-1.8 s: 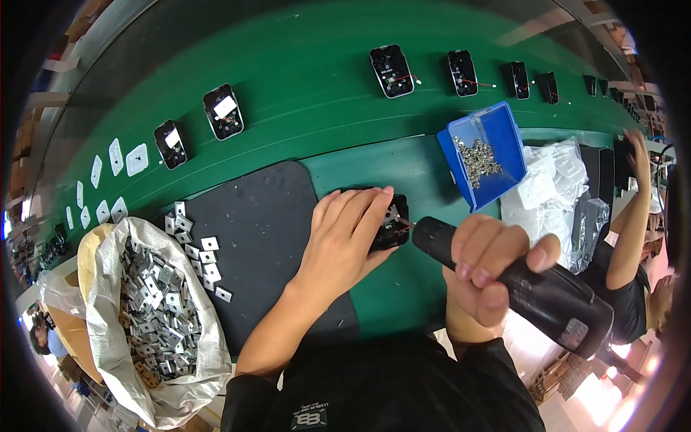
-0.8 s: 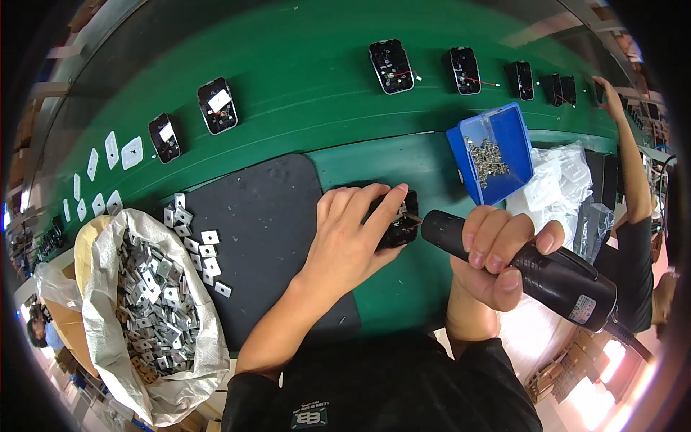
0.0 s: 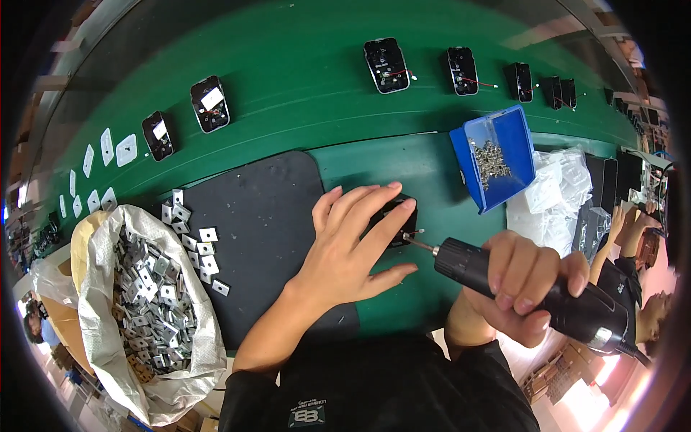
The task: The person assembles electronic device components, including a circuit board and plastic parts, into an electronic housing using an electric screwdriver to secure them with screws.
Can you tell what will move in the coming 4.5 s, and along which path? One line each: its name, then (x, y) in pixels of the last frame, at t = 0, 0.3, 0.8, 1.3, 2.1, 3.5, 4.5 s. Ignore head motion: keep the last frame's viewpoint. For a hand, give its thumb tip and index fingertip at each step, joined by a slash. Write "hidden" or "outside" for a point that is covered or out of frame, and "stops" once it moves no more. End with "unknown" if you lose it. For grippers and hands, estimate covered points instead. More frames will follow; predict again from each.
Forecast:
black electric screwdriver: (529, 292) (533, 303) (533, 300) (534, 295) (537, 285) (529, 285) (594, 208)
black device housing: (397, 220) (397, 220) (397, 220) (397, 220) (397, 220) (415, 223) (246, 104)
black device housing: (387, 65) (387, 65) (387, 65) (387, 65) (387, 65) (387, 65) (363, 69)
left hand: (402, 266)/(405, 205) (396, 253)/(402, 235) (398, 254)/(403, 237) (402, 253)/(407, 238) (408, 259)/(411, 222) (407, 249)/(421, 194) (336, 112)/(335, 48)
right hand: (534, 331)/(576, 285) (547, 345)/(589, 294) (546, 343)/(588, 293) (538, 340)/(581, 293) (542, 327)/(580, 279) (476, 280)/(520, 264) (587, 192)/(615, 178)

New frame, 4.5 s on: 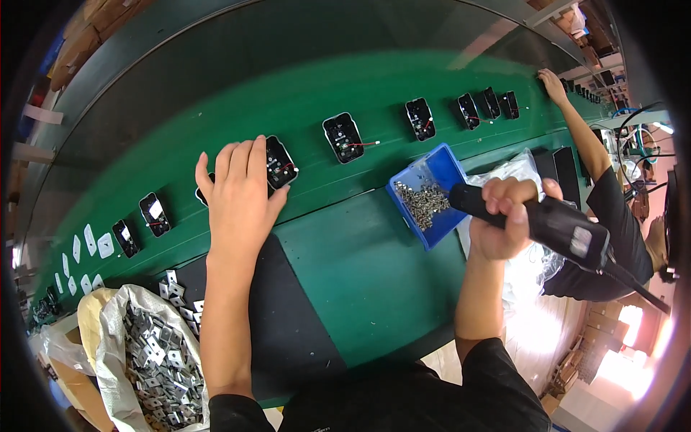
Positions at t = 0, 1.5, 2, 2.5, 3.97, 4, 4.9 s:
black electric screwdriver: (529, 220) (514, 326) (506, 331) (506, 347) (495, 358) (495, 358) (452, 315)
black device housing: (278, 162) (361, 288) stops
small metal plate: hidden (354, 295) (357, 279) stops
left hand: (278, 191)/(262, 139) (347, 302)/(344, 296) (352, 281)/(356, 264) (367, 320)/(375, 296) (388, 350)/(377, 342) (387, 348)/(376, 342) (355, 309)/(356, 265)
right hand: (515, 208)/(551, 179) (509, 347)/(546, 308) (493, 358)/(532, 322) (503, 375)/(542, 340) (499, 390)/(531, 357) (497, 390)/(529, 357) (437, 333)/(470, 298)

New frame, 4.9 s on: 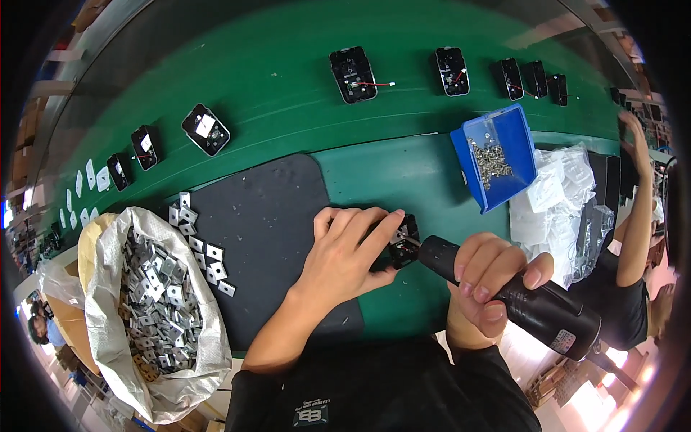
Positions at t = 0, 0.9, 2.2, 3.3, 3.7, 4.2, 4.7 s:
black electric screwdriver: (510, 294) (521, 309) (580, 282) (551, 323) (549, 324) (541, 345) (533, 371)
black device housing: (399, 239) (404, 245) (351, 87) stops
black device housing: (353, 75) (353, 75) (393, 232) (391, 239) stops
small metal plate: (399, 233) (403, 237) (346, 81) stops
small metal plate: hidden hidden hidden (377, 258) (385, 234) (390, 233) (390, 233)
left hand: (384, 265)/(399, 215) (388, 265)/(399, 215) (401, 263)/(424, 224) (368, 264)/(366, 255) (385, 240)/(384, 233) (425, 296)/(418, 267) (414, 330)/(429, 317)
right hand: (490, 313)/(531, 279) (474, 322)/(528, 290) (587, 300)/(616, 266) (547, 350)/(590, 311) (540, 352)/(583, 317) (529, 383)/(582, 350) (534, 413)/(582, 388)

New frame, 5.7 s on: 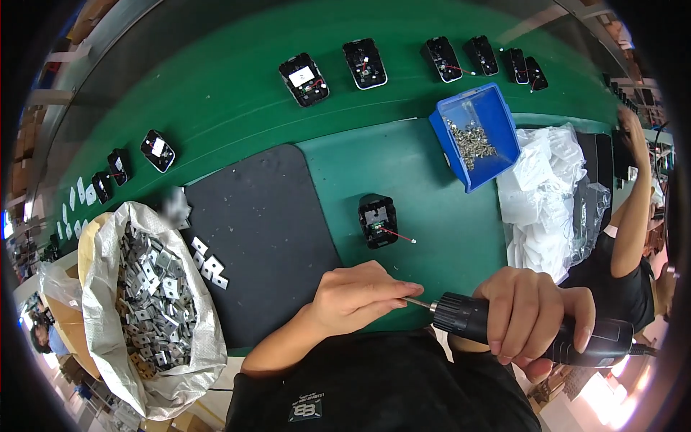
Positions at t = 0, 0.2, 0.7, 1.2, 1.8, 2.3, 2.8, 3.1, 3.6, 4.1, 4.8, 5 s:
black electric screwdriver: (529, 327) (527, 318) (494, 272) (483, 266) (486, 285) (581, 179) (570, 164) (574, 247) (558, 304) (548, 320) (552, 327) (549, 327)
black device housing: (378, 220) (378, 220) (379, 224) (378, 224) (379, 221) (377, 54) (345, 64) stops
small metal plate: (376, 215) (376, 215) (378, 218) (378, 218) (380, 216) (375, 51) (340, 63) stops
small metal plate: hidden hidden hidden hidden hidden hidden hidden hidden (195, 245) (219, 262) (377, 222) (377, 211)
left hand: (405, 308)/(413, 288) (404, 307)/(413, 282) (374, 253)/(374, 201) (373, 251)/(380, 201) (378, 251)/(382, 198) (364, 90)/(364, 28) (338, 107)/(333, 49) (386, 235)/(396, 198) (203, 265)/(201, 247) (220, 270)/(211, 263) (366, 228)/(367, 220) (376, 218)/(375, 202)
right hand: (532, 375)/(580, 342) (533, 369)/(582, 332) (471, 304)/(527, 261) (459, 292)/(509, 252) (436, 295)/(486, 273) (562, 157)/(596, 142) (545, 142)/(583, 128) (578, 260)/(608, 227) (564, 339)/(597, 311) (542, 361)/(586, 336) (530, 364)/(577, 341) (524, 364)/(573, 342)

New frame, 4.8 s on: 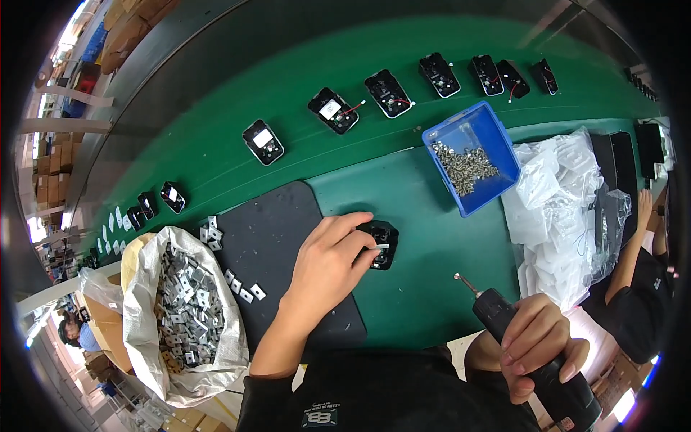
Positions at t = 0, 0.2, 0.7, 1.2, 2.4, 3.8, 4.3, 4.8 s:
black electric screwdriver: (537, 356) (532, 356) (519, 359) (508, 377) (473, 295) (514, 383) (515, 276) (587, 189)
black device housing: (380, 244) (380, 244) (380, 244) (380, 244) (387, 246) (372, 235) (218, 173) (199, 185)
black device housing: (388, 93) (388, 93) (388, 93) (388, 93) (388, 93) (388, 93) (388, 93) (347, 102)
small metal plate: (379, 247) (381, 237) (380, 240) (380, 240) (385, 241) (370, 228) (217, 171) (199, 183)
left hand: (372, 252)/(370, 246) (382, 243)/(380, 229) (360, 253)/(362, 213) (408, 315)/(401, 299) (382, 274)/(378, 217) (380, 251)/(366, 202) (236, 190)/(199, 163) (348, 138)/(331, 85)
right hand: (510, 393)/(562, 373) (503, 392)/(556, 375) (501, 394)/(554, 376) (484, 425)/(543, 407) (440, 314)/(491, 281) (494, 397)/(571, 353) (469, 276)/(504, 239) (560, 176)/(601, 142)

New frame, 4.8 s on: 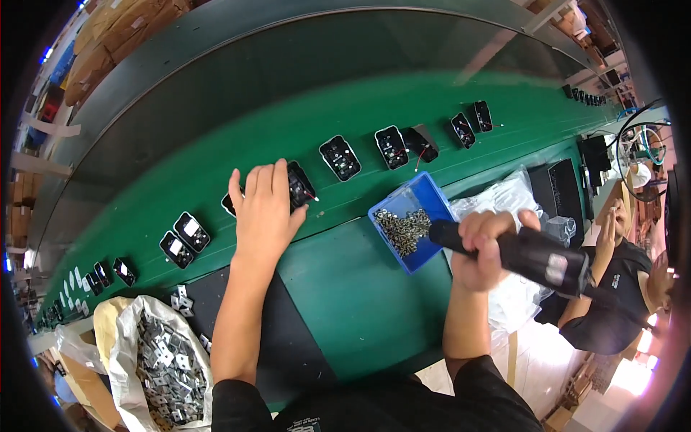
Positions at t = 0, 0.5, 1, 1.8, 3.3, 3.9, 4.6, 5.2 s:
black electric screwdriver: (513, 251) (493, 236) (514, 310) (492, 363) (464, 400) (458, 402) (455, 388) (409, 332)
black device housing: (297, 186) (332, 292) (332, 292) (332, 292) (332, 292) (332, 292) (332, 292) (340, 295)
small metal plate: hidden (228, 355) (228, 355) (323, 305) (331, 289) (331, 289) (331, 289) (337, 292)
left hand: (298, 210)/(281, 162) (326, 335)/(310, 296) (248, 362)/(227, 350) (324, 306)/(317, 302) (370, 365)/(366, 354) (367, 369)/(362, 357) (367, 364)/(361, 350) (343, 312)/(332, 273)
right hand: (486, 244)/(529, 205) (464, 226)/(508, 191) (520, 323)/(548, 289) (479, 388)/(528, 350) (463, 431)/(508, 409) outside/(504, 415) (458, 422)/(497, 401) (393, 352)/(426, 311)

